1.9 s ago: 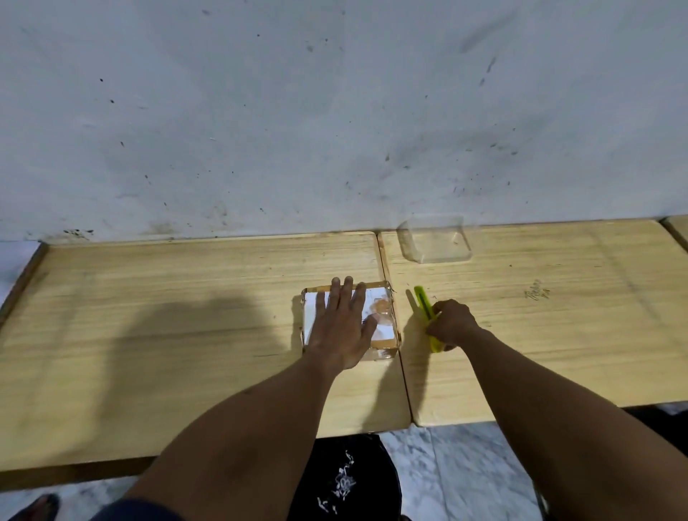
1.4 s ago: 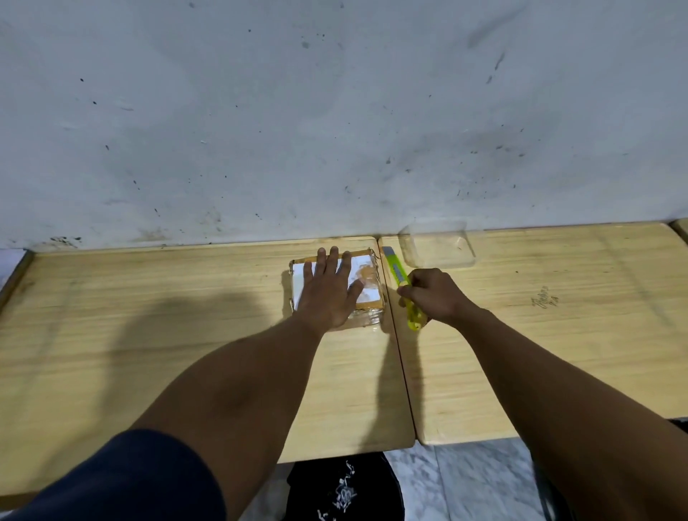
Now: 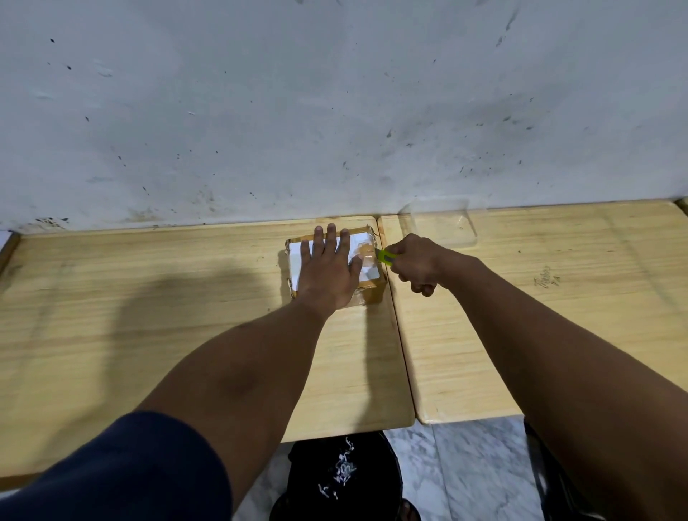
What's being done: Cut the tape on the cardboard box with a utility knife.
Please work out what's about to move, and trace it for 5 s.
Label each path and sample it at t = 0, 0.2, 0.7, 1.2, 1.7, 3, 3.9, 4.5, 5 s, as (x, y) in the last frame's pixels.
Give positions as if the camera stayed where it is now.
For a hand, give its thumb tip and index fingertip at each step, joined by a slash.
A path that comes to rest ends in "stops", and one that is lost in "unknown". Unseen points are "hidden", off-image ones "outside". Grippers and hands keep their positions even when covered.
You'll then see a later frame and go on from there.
taped cardboard box with white label: (335, 266) (335, 268) (335, 264) (337, 271) (350, 254) (350, 262) (350, 260) (350, 262) (330, 274)
yellow-green utility knife: (391, 258) (393, 267) (401, 280) (428, 283) (426, 268) (401, 272) (392, 305) (436, 307) (415, 296)
left hand: (356, 255)/(343, 229) (356, 255)/(342, 229) (356, 256)/(344, 229) (345, 271)/(352, 245) (364, 250)/(355, 227) (360, 255)/(353, 226) (360, 253)/(353, 225) (367, 271)/(378, 244) (352, 263)/(343, 239)
right hand: (400, 260)/(384, 249) (402, 273)/(388, 263) (416, 289)/(405, 296) (433, 287)/(414, 279) (426, 272)/(416, 251) (406, 279)/(394, 251) (402, 315)/(379, 283) (439, 308)/(422, 286) (415, 298)/(402, 274)

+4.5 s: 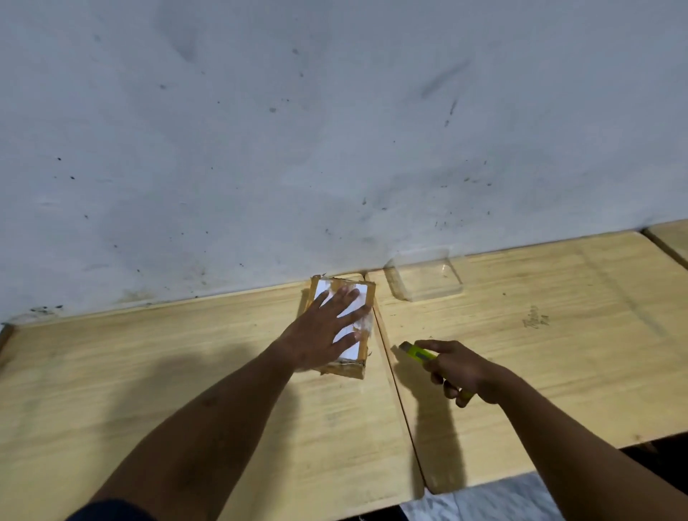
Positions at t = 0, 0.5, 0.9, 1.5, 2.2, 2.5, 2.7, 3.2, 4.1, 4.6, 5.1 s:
taped cardboard box with white label: (340, 324) (321, 338) stops
yellow-green utility knife: (429, 362) (404, 363) (403, 361) (384, 334) (364, 328) (365, 331) (362, 335) (364, 366) (364, 400) (400, 347) (413, 345)
left hand: (357, 332)/(366, 303) (342, 325)/(331, 301) (329, 330)/(329, 302) (334, 319)/(322, 294) (338, 317)/(331, 292) (340, 316)/(330, 292) (341, 318)/(331, 292) (340, 317)/(330, 293) (341, 316)/(330, 292) (340, 318)/(330, 291) (346, 324)/(332, 296)
right hand: (432, 363)/(413, 341) (407, 355)/(392, 330) (411, 355)/(398, 328) (396, 336)/(383, 304) (389, 331)/(371, 303) (388, 322)/(376, 303) (392, 326)/(373, 308) (401, 346)/(377, 324) (405, 359)/(376, 341) (414, 323)/(409, 308) (420, 330)/(425, 317)

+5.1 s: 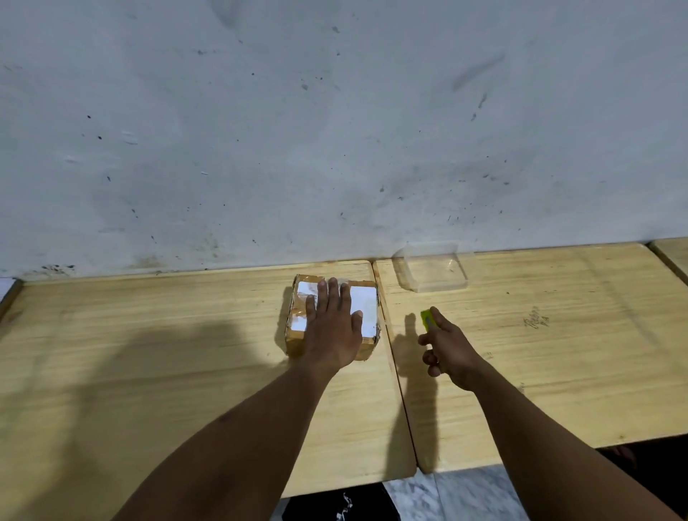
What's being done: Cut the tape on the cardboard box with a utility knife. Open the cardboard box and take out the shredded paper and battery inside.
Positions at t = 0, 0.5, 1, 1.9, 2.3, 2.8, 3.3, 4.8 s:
taped cardboard box with white label: (333, 317) (333, 318) (324, 323) (303, 316) (301, 299) (301, 276) (299, 269) (296, 270)
yellow-green utility knife: (431, 325) (436, 355) (411, 365) stops
bunch of white shredded paper: hidden hidden hidden hidden (312, 301) (312, 301) (309, 290) (289, 274)
left hand: (354, 307)/(343, 279) (387, 338)/(344, 281) (326, 370)/(322, 299) (267, 298)/(282, 308) (250, 268)/(270, 269) (263, 250)/(270, 249) (263, 243)/(274, 245) (250, 245)/(266, 244)
right hand: (426, 319)/(430, 307) (434, 353)/(440, 356) (356, 329)/(350, 306) (344, 317)/(343, 295) (342, 249)/(353, 243) (328, 275)/(339, 236) (328, 274)/(324, 254) (294, 291)/(276, 251)

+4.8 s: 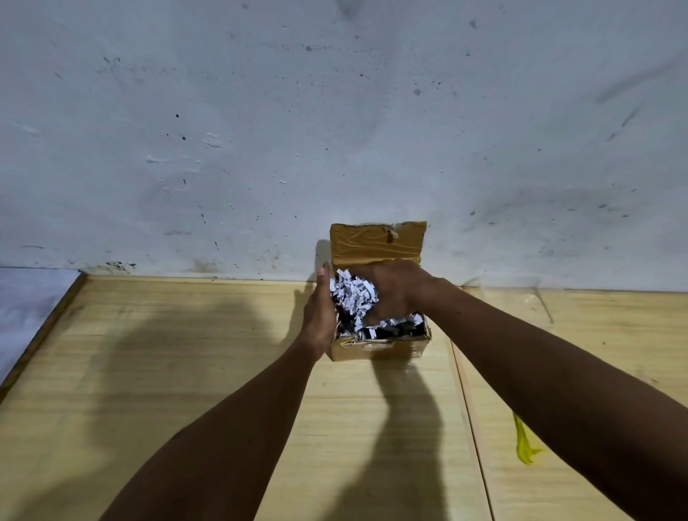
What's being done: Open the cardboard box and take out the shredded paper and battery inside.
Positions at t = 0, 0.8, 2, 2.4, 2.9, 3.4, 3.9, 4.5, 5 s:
taped cardboard box with white label: (378, 301) (379, 326) stops
bunch of white shredded paper: (356, 298) (359, 445) (389, 450) (389, 449) (390, 442) (388, 446) (398, 464) stops
bunch of green batteries with brown holders: hidden hidden (395, 469) (395, 469) (395, 469) (395, 469) (385, 469) (391, 437) (396, 420)
left hand: (323, 264)/(333, 262) (327, 433)/(314, 391) (367, 441)/(371, 424) (357, 427)/(354, 395) (345, 386)/(347, 373) (357, 416)/(325, 365) (350, 422)/(340, 382) (344, 420)/(337, 387) (344, 420)/(337, 384)
right hand: (365, 319)/(346, 272) (372, 474)/(353, 402) (411, 442)/(401, 421) (434, 425)/(418, 394) (433, 394)/(416, 375) (414, 444)/(409, 389) (395, 472)/(388, 455) (395, 446)/(381, 413) (387, 415)/(376, 381)

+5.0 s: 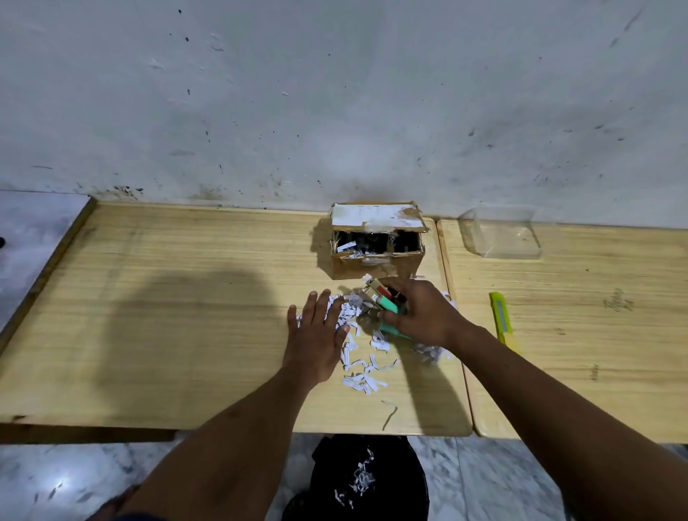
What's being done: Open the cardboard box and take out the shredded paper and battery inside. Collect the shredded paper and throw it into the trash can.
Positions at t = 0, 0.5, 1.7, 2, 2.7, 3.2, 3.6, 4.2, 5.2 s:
bunch of white shredded paper: (371, 335) (371, 335) (371, 335) (371, 335) (371, 335) (371, 335) (403, 318) (405, 344) (404, 339)
bunch of green batteries with brown holders: (389, 307) (389, 319) (377, 295) (412, 291) (551, 311) (557, 323) (563, 333) stops
left hand: (343, 324)/(337, 299) (344, 323)/(335, 297) (346, 325)/(332, 296) (349, 325)/(333, 297) (346, 324)/(334, 298) (349, 320)/(341, 294) (362, 313)/(342, 290) (409, 325)/(396, 286) (388, 396)/(379, 305)
right hand: (381, 315)/(372, 287) (386, 328)/(392, 308) (366, 306)/(365, 271) (406, 299)/(402, 265) (529, 314)/(574, 291) (525, 302)/(559, 284) (432, 281)/(430, 268) (408, 304)/(395, 297) (409, 397)/(426, 310)

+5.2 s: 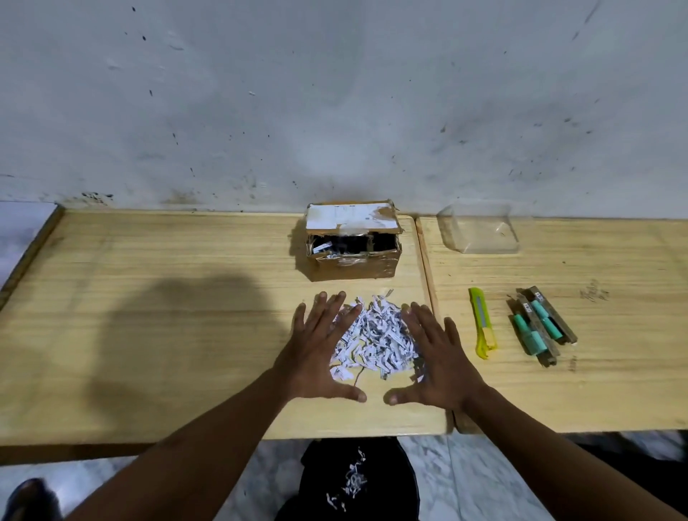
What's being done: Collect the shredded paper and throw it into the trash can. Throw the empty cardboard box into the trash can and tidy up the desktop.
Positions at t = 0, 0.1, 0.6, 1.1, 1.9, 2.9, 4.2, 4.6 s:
bunch of white shredded paper: (375, 339) (374, 338) (364, 323) (370, 336) outside (379, 499) hidden hidden
left hand: (367, 397)/(357, 306) (368, 395)/(356, 305) (365, 345)/(359, 301) (362, 342)/(351, 334) outside (368, 484)/(363, 502) (333, 202)/(308, 199) (339, 213)/(305, 200)
right hand: (388, 397)/(404, 309) (384, 393)/(400, 308) (373, 343)/(372, 305) (376, 345)/(376, 328) outside (379, 506)/(386, 497) (367, 224)/(382, 202) (354, 220)/(385, 197)

